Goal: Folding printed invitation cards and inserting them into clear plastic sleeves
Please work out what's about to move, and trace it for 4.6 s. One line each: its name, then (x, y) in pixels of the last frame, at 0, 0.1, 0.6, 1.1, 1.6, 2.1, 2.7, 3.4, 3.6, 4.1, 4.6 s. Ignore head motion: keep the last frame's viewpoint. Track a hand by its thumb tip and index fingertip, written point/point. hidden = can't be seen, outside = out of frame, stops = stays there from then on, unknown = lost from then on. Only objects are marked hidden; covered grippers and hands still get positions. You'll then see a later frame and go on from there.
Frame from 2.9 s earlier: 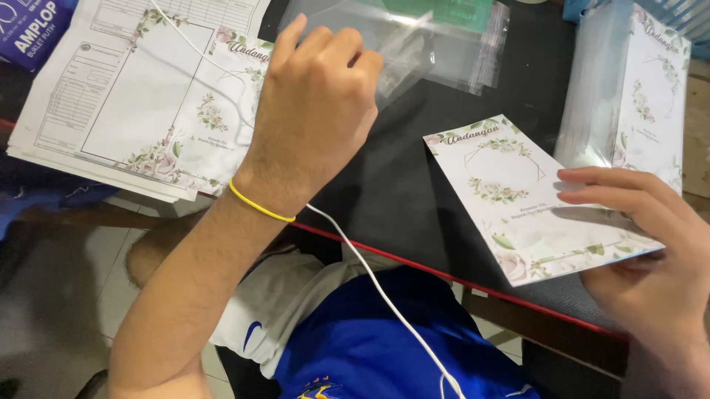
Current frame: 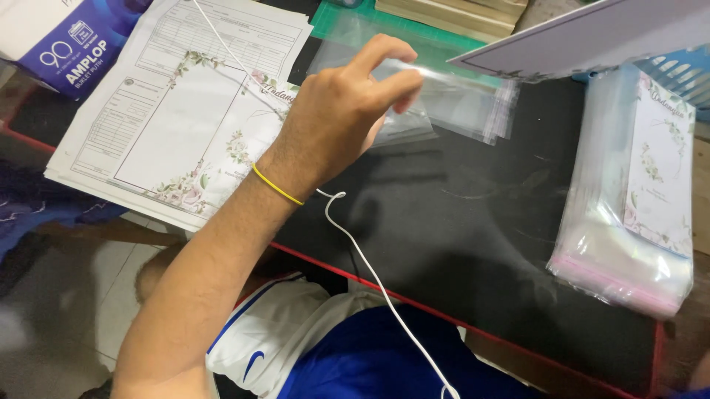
folded floral invitation card: hidden hidden hidden (550, 70) (544, 62) (549, 47) (555, 49) (562, 87) (561, 100) (559, 99) (544, 90)
clear plastic sleeve: (394, 116) (396, 116) (397, 104) (403, 103) (405, 95) (405, 102) (411, 102) (423, 116) (430, 118) (464, 118) (506, 119)
left hand: (361, 100)/(392, 105) (360, 98)/(389, 115) (377, 101)/(409, 95) (374, 119)/(410, 93) (387, 128)/(411, 90) (392, 121)/(410, 90) (392, 124)/(412, 92) (400, 160)/(435, 114) (397, 158)/(437, 117) (401, 114)/(475, 88) (408, 130)/(542, 16)

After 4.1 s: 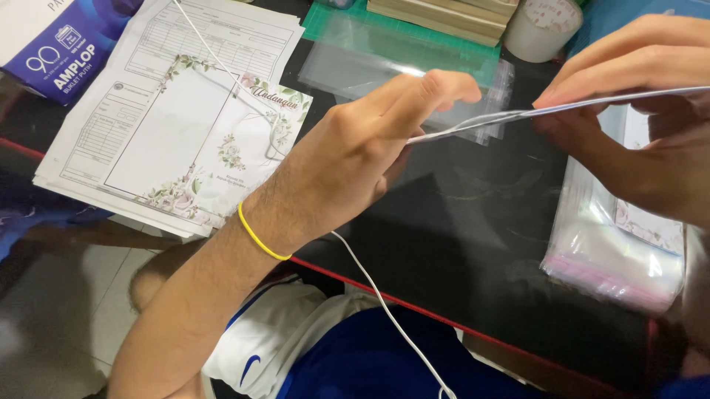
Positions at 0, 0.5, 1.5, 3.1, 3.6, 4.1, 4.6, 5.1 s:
folded floral invitation card: (555, 110) (542, 103) (523, 145) (516, 181) (436, 144) (597, 193) outside (669, 166)
clear plastic sleeve: (460, 129) (505, 131) (510, 145) (509, 175) (438, 140) (667, 243) outside (655, 188)
left hand: (396, 124)/(470, 100) (404, 142)/(537, 33) (481, 61)/(479, 74) (477, 61)/(431, 89) (420, 93)/(395, 126) (631, 200)/(617, 257) (628, 277)/(696, 261) (638, 211)/(652, 149)
right hand: (531, 109)/(541, 108) (536, 117)/(552, 85) (624, 106)/(626, 51) unknown

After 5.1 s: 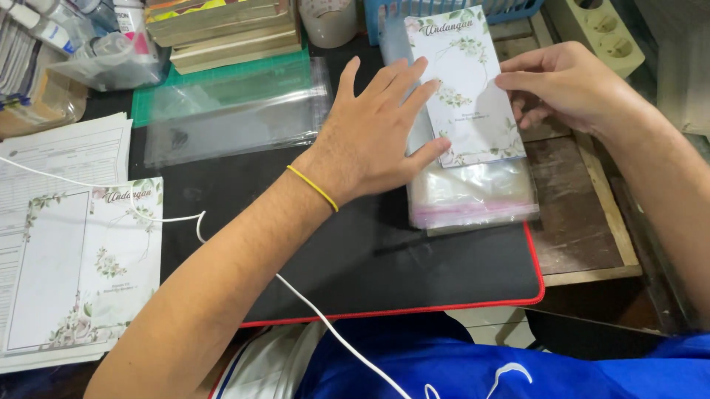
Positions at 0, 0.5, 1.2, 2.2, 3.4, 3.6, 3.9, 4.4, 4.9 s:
floral invitation card: (84, 266) (84, 266) (84, 266) (84, 266) (13, 314) outside outside (338, 143) (343, 218)
left hand: (447, 143)/(435, 82) (440, 144)/(428, 82) (431, 151)/(423, 95) (92, 319)/outside outside outside outside (166, 330)/(177, 268) outside/(342, 368)
right hand: (498, 80)/(491, 76) (503, 78)/(498, 57) (460, 127)/(458, 111) (385, 193)/(377, 190) (300, 308)/(259, 291) (296, 308)/(257, 292) (285, 297)/(252, 279) (324, 158)/(315, 147) (324, 213)/(319, 208)

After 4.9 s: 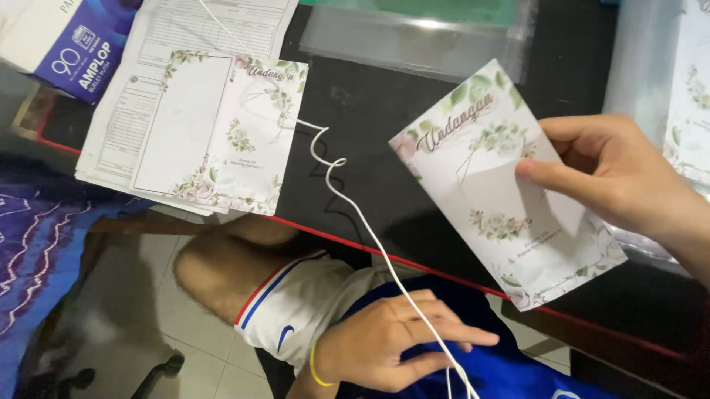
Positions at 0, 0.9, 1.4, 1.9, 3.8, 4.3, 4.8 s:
floral invitation card: (505, 183) (523, 235) (413, 192) (408, 193) (431, 186) (462, 212) (431, 208)
left hand: (459, 363)/(492, 335) (438, 185)/(421, 164) (321, 183)/(288, 171) (322, 187)/(287, 178) (348, 191)/(316, 167) (345, 183)/(334, 163) (353, 193)/(341, 176)
right hand: (517, 168)/(497, 162) (493, 214)/(483, 221) (497, 174)/(495, 131) (495, 176)/(499, 126) unknown

